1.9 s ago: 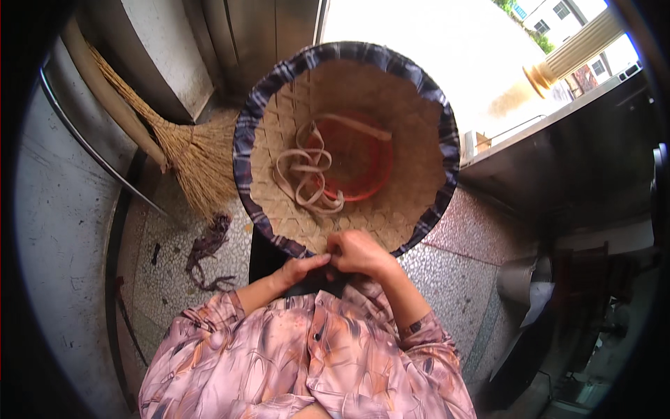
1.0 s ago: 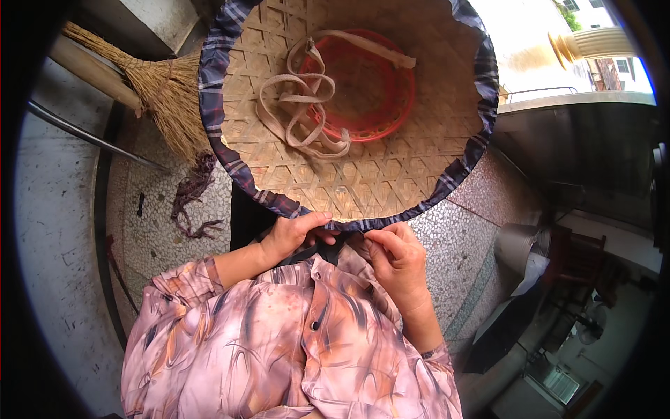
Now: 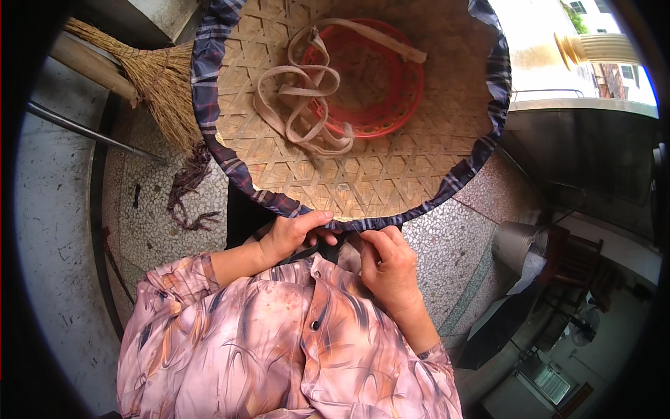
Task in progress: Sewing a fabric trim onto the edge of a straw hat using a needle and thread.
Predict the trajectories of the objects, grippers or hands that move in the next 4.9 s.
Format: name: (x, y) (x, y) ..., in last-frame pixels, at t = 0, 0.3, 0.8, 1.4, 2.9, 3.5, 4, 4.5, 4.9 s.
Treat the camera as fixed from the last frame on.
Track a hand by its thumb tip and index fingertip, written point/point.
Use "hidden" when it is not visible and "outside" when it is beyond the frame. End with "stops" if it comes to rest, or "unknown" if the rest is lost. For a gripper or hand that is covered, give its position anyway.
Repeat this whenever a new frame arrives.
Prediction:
right hand: (369, 244)/(367, 236) (367, 241)/(365, 234) (365, 242)/(364, 234) (367, 243)/(366, 238) (364, 239)/(363, 236) (363, 241)/(367, 235) (358, 241)/(362, 236) (350, 238)/(359, 231) (353, 237)/(361, 235)

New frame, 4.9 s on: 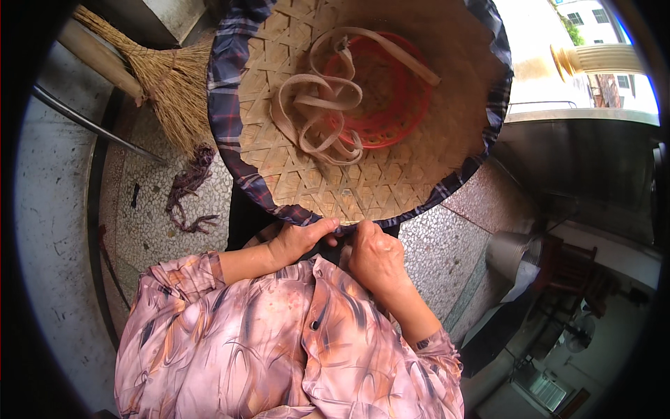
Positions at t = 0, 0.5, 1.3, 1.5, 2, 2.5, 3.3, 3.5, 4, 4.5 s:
woven straw hat with plaid trim: (359, 104) (372, 82) (370, 80) (364, 90) (358, 97) (355, 101) stops
sewing needle with thread: hidden hidden (354, 171) (347, 164) (314, 166) (362, 228) (354, 232) stops
left hand: (334, 221)/(337, 234) (330, 223)/(344, 219) (337, 219)/(342, 219) (336, 218)/(340, 222) (335, 222)/(340, 228) stops
right hand: (354, 239)/(362, 238) (347, 222)/(354, 219) (355, 174)/(352, 177) (359, 168)/(353, 169) (336, 165)/(324, 158) (372, 237)/(372, 229) (364, 243)/(363, 238) stops

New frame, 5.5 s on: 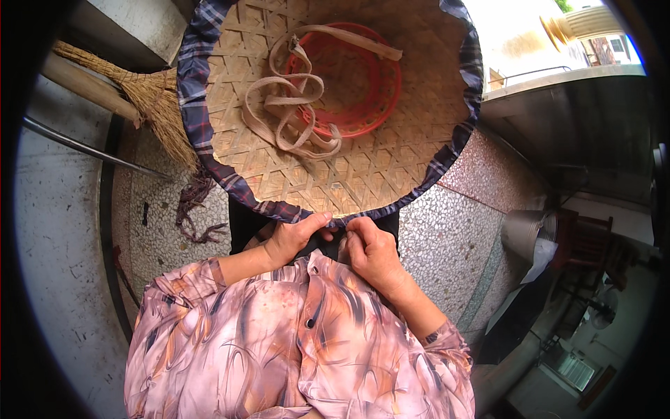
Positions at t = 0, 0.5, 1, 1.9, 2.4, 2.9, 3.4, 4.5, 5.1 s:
woven straw hat with plaid trim: (330, 95) (329, 95) (330, 94) (332, 94) (332, 94) (346, 91) (342, 88) (336, 95) (334, 99)
sewing needle with thread: (344, 224) (345, 224) (342, 221) (341, 217) (344, 228) (338, 215) (333, 202) (361, 188) (344, 229)
right hand: (352, 234)/(352, 228) (356, 234)/(354, 228) (350, 229)/(349, 225) (345, 225)/(350, 219) (350, 233)/(354, 236) (347, 212)/(352, 211) (337, 208)/(346, 207) (368, 190)/(362, 187) (351, 236)/(351, 231)

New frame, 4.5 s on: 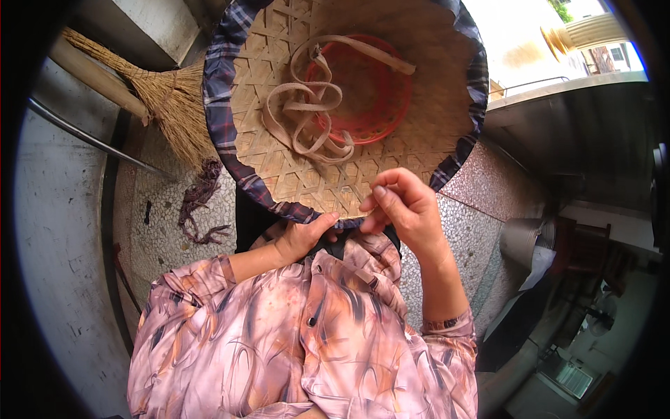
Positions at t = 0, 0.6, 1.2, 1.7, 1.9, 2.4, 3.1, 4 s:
sewing needle with thread: (371, 189) (351, 230) (349, 228) (348, 228) (348, 228) (345, 225) hidden hidden
right hand: (377, 190)/(371, 188) (358, 236)/(357, 232) (355, 235)/(354, 234) (355, 234)/(355, 234) (355, 234)/(355, 235) (350, 235)/(353, 230) (362, 241)/(367, 229) (359, 236)/(361, 232)

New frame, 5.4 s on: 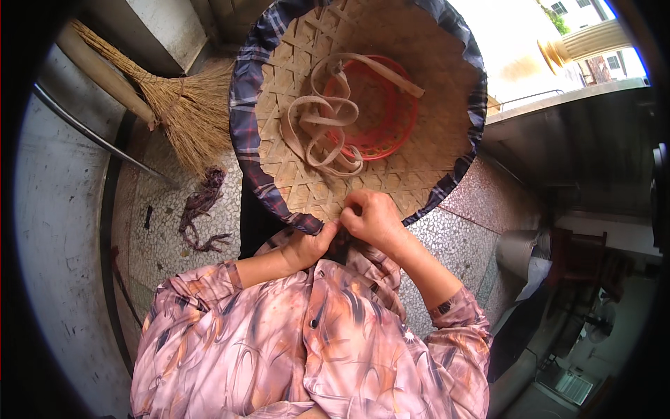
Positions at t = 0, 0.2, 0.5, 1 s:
sewing needle with thread: (342, 209) (337, 179) (320, 165) (339, 193)
left hand: (337, 222)/(344, 219) (338, 223)/(344, 220) (335, 221)/(339, 227) (327, 221)/(334, 234)
right hand: (346, 210)/(349, 210) (344, 180)/(339, 181) (332, 162)/(326, 167) (346, 192)/(338, 188)

